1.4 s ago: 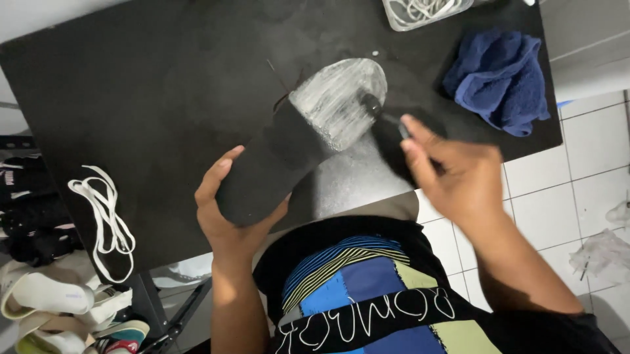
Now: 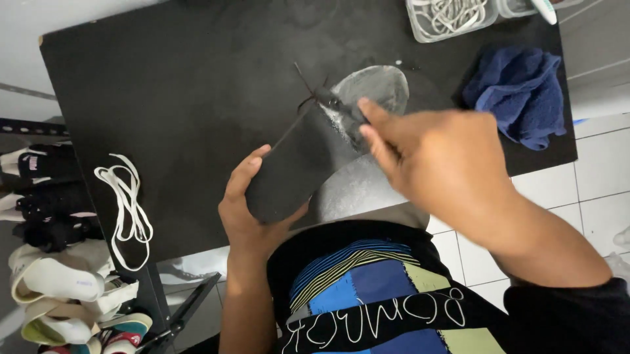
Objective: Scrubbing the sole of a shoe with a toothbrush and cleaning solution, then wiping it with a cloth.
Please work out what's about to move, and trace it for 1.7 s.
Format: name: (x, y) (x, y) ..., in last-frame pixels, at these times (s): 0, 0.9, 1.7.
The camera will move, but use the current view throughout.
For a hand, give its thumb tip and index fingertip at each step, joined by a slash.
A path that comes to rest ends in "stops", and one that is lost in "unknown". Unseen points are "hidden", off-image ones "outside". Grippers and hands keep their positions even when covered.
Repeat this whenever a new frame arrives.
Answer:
dark toothbrush: (352, 114) (390, 98) (398, 108)
right hand: (370, 129)/(363, 102) (393, 106)/(397, 97) (408, 118)/(413, 132)

